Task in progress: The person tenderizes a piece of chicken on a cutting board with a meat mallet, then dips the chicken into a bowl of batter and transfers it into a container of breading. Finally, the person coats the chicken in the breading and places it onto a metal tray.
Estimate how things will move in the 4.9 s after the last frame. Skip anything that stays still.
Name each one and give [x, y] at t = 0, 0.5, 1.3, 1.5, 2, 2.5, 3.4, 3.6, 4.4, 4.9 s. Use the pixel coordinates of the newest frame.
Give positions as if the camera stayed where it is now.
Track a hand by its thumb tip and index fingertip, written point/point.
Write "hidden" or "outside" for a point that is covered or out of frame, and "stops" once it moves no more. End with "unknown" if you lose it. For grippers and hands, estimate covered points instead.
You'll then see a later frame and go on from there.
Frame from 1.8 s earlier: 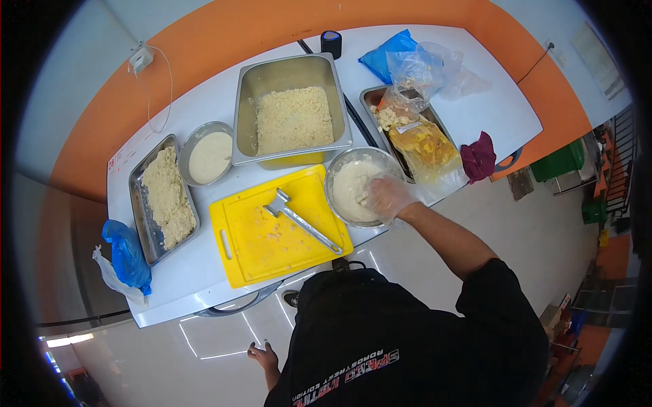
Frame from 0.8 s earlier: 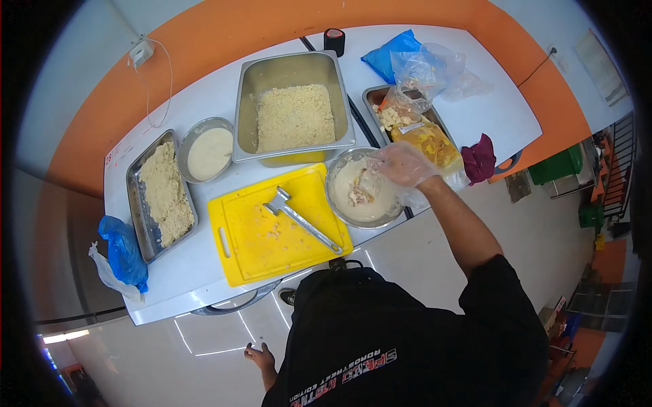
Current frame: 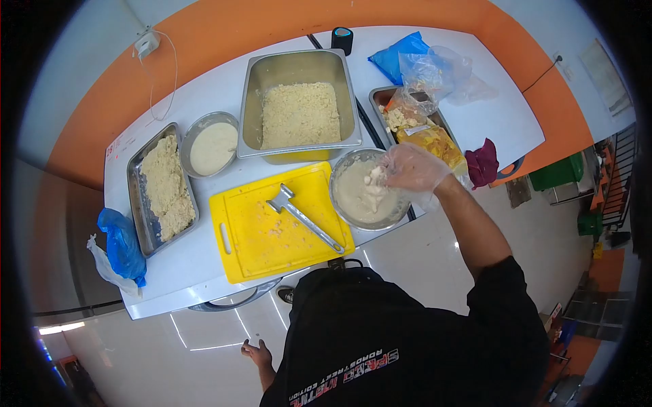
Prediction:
batter-coated chicken piece: [375, 187] [367, 187] [366, 187] [364, 187] [377, 173] [375, 171] [386, 168] stops
left hand: [260, 339]/[244, 337] [261, 340]/[245, 338] [260, 338]/[244, 336] [257, 336]/[242, 334] [257, 339]/[241, 336] [255, 336]/[240, 334] [254, 339]/[239, 339] [255, 342]/[239, 342] [221, 325]/[209, 323] [249, 257]/[242, 245]
right hand: [388, 180]/[384, 168] [373, 193]/[377, 189] [380, 181]/[380, 176] [376, 182]/[380, 179] [387, 169]/[386, 164] [386, 172]/[384, 162] [401, 164]/[393, 158] [402, 164]/[392, 158] [403, 166]/[393, 159] [399, 171]/[391, 163]

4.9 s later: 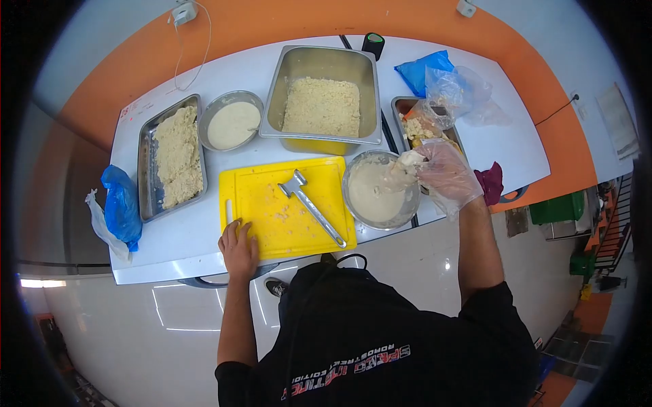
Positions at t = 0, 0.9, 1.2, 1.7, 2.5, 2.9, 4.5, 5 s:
left hand: [251, 236]/[246, 223] [245, 233]/[237, 223] [243, 230]/[233, 220] stops
right hand: [415, 171]/[409, 163] [414, 176]/[406, 167] [414, 176]/[408, 164] [413, 168]/[414, 148] [416, 172]/[411, 163] stops

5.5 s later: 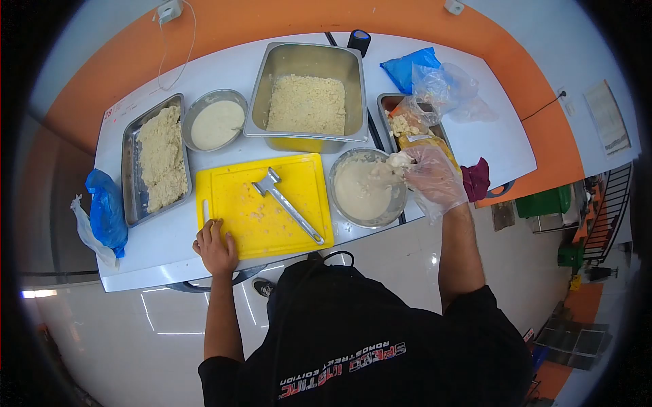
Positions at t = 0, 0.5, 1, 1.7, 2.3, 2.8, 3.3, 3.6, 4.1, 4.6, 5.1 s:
batter-coated chicken piece: [389, 171] [390, 171] [389, 171] [389, 171] [389, 172] [390, 171] [400, 168] [408, 163] [403, 175] stops
right hand: [404, 171]/[396, 162] [403, 171]/[397, 162] [402, 174]/[397, 165] [402, 174]/[396, 165] [403, 173]/[399, 165] [404, 171]/[399, 164] [415, 168]/[410, 160] [425, 161]/[419, 154] [418, 175]/[415, 166] [419, 177]/[417, 174] [420, 175]/[419, 168]

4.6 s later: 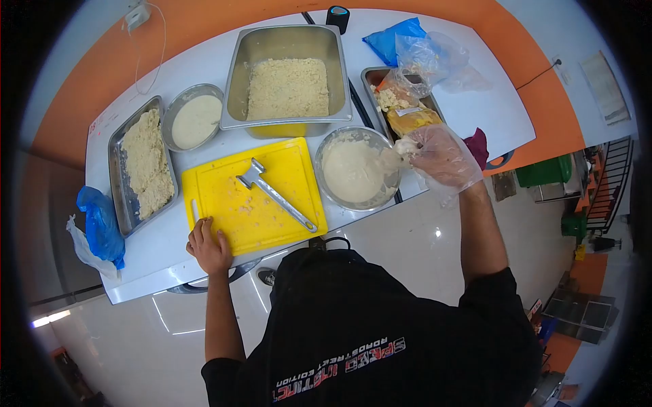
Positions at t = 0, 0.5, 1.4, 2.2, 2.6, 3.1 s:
batter-coated chicken piece: [395, 157] [392, 157] [381, 144] [378, 143] [386, 138] [376, 145]
right hand: [409, 155]/[408, 150] [411, 153]/[409, 144] [396, 143]/[392, 136] [396, 139]/[389, 137] [402, 134]/[393, 128] [388, 141]/[386, 134]

